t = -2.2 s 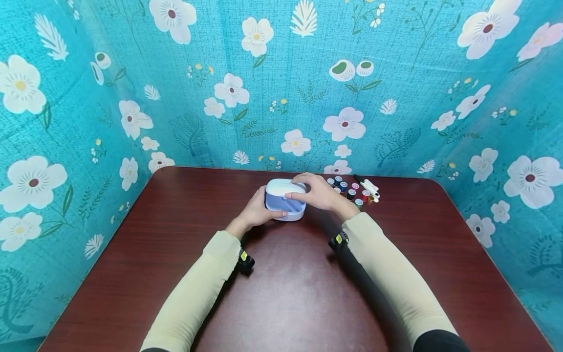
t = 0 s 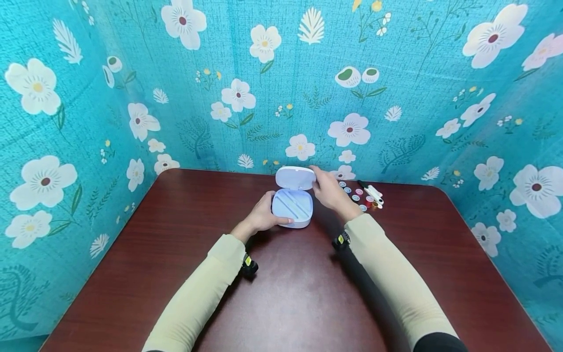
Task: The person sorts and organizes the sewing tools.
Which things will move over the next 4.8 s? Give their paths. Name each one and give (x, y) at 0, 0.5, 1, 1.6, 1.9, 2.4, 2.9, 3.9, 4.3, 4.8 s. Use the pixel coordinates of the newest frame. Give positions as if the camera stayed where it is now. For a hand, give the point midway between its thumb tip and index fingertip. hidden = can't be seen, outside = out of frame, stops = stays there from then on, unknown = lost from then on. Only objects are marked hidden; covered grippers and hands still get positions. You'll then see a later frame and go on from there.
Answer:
right hand: (315, 174) (316, 169) (318, 169) (318, 173) (317, 177) (312, 185) (304, 195) (295, 204) stops

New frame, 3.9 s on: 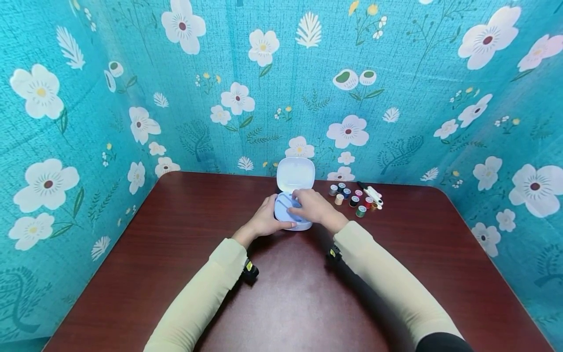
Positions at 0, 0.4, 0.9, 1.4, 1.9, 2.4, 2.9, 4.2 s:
light blue divider tray: (292, 208) (292, 208) (293, 208) (294, 207) (294, 206) (297, 204) (301, 203) (308, 213)
right hand: (294, 205) (294, 204) (294, 204) (295, 202) (295, 199) (299, 198) (304, 198) (309, 207)

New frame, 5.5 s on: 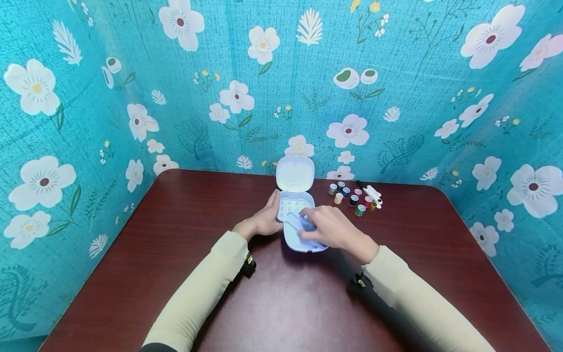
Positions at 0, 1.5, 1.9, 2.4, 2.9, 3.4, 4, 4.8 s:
light blue divider tray: (304, 233) (303, 261) stops
right hand: (304, 226) (299, 255) (301, 258) (301, 256) (306, 244) (319, 231) (337, 229) (363, 222)

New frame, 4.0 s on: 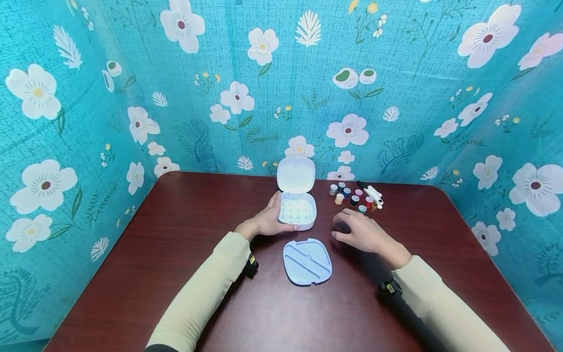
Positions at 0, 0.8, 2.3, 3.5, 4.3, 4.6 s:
green thread spool: (362, 210) (362, 210) (360, 210) (341, 209) (327, 206) (321, 205)
right hand: (337, 229) (364, 222) (366, 208) (349, 207) (334, 203) (328, 203)

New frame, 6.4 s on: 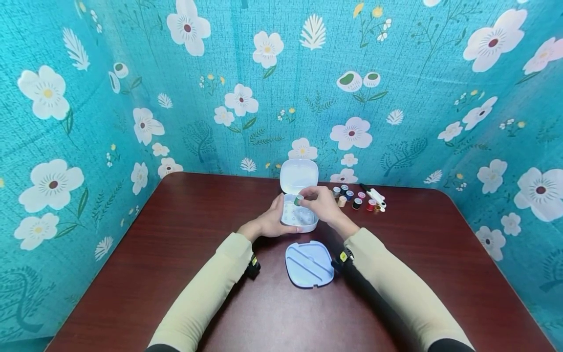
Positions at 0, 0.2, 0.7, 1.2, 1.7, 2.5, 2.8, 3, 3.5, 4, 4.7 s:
green thread spool: (298, 201) (295, 200) (291, 199) (288, 201) stops
right hand: (303, 199) (301, 197) (296, 197) (293, 199) (291, 200) (293, 202) (294, 202) (296, 205) (303, 208) (309, 209) (321, 213)

